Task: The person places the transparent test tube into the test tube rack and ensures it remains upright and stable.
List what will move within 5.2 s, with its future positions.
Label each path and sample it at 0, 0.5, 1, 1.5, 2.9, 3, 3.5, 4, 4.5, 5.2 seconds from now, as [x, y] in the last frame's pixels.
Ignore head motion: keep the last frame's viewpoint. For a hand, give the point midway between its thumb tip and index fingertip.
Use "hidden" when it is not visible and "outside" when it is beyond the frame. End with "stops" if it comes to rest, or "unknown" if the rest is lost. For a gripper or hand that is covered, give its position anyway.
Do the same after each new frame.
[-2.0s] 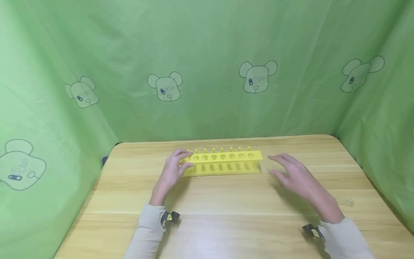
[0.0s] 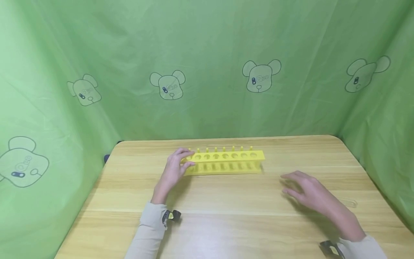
transparent glass test tube: [321, 198] [321, 198] [321, 198] [321, 197] [320, 198] [320, 198] [318, 195] [316, 192] [319, 189] [319, 183]
right hand: [291, 183] [293, 187] [297, 190] [298, 190] [300, 191] [300, 190] [300, 186] [301, 182] [304, 175] [307, 167]

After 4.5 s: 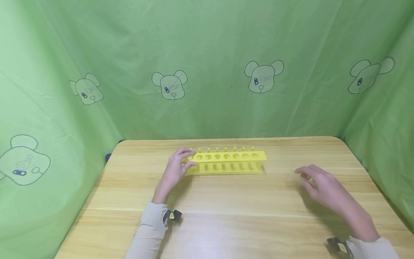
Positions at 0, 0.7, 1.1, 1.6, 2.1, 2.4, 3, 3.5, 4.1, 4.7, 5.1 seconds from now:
transparent glass test tube: [321, 191] [321, 184] [319, 180] [317, 177] [313, 172] [311, 170] [307, 166] [303, 162] [298, 158] [296, 155] [294, 152]
right hand: [306, 176] [309, 168] [307, 164] [307, 160] [305, 156] [305, 153] [304, 150] [303, 147] [301, 144] [304, 141] [305, 139]

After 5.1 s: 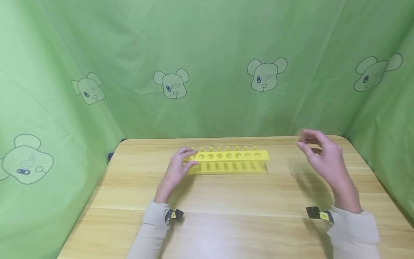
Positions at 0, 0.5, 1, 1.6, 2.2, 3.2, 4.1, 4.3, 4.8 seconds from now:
transparent glass test tube: [298, 152] [297, 149] [294, 147] [291, 144] [290, 139] [286, 135] [280, 135] stops
right hand: [308, 139] [308, 133] [307, 130] [304, 129] [302, 124] [299, 121] [294, 120] stops

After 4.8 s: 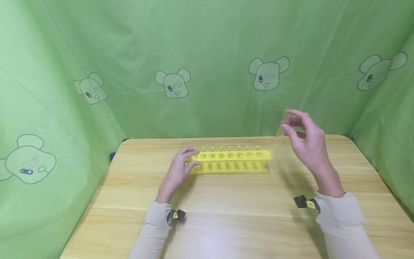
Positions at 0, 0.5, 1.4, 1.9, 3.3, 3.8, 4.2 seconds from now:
transparent glass test tube: [279, 134] [279, 132] [276, 133] [273, 132] [266, 132] [264, 132] [261, 131]
right hand: [294, 119] [292, 118] [288, 119] [285, 119] [277, 118] [275, 119] [271, 118]

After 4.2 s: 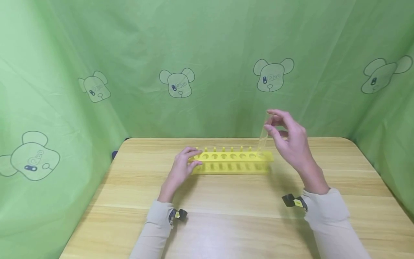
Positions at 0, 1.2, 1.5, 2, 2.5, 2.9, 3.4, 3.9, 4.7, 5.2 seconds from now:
transparent glass test tube: [265, 132] [259, 133] [257, 133] [254, 133] [252, 133] [250, 133] [249, 132] [247, 133] [243, 133] [240, 134]
right hand: [276, 119] [269, 120] [267, 121] [264, 121] [262, 121] [260, 120] [259, 120] [257, 120] [254, 120] [250, 121]

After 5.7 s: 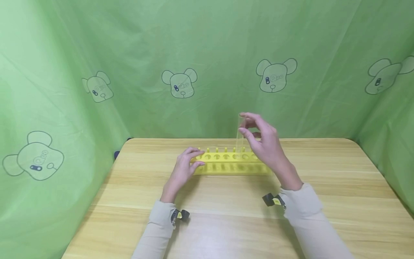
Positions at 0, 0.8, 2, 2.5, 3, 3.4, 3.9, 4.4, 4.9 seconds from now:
transparent glass test tube: [240, 135] [238, 136] [238, 138] [237, 140] [237, 141] [237, 142] stops
right hand: [250, 123] [248, 124] [247, 126] [247, 127] [246, 128] [246, 129] stops

